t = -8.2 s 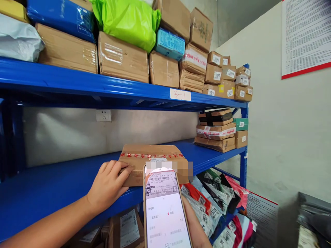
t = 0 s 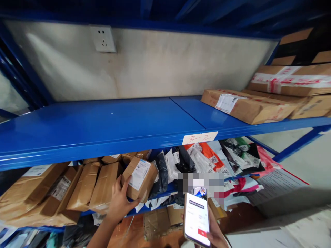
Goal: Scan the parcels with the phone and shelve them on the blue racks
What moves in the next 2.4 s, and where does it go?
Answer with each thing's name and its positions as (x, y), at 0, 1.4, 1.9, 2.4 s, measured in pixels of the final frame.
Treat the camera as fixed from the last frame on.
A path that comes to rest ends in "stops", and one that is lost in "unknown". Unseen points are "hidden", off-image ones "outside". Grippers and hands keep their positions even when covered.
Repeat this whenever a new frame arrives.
smartphone: (197, 217) hidden (135, 210) (144, 208)

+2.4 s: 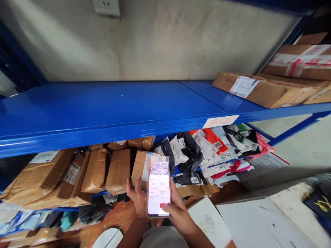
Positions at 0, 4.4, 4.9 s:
narrow brown cardboard box: (118, 171) (119, 168) (142, 158)

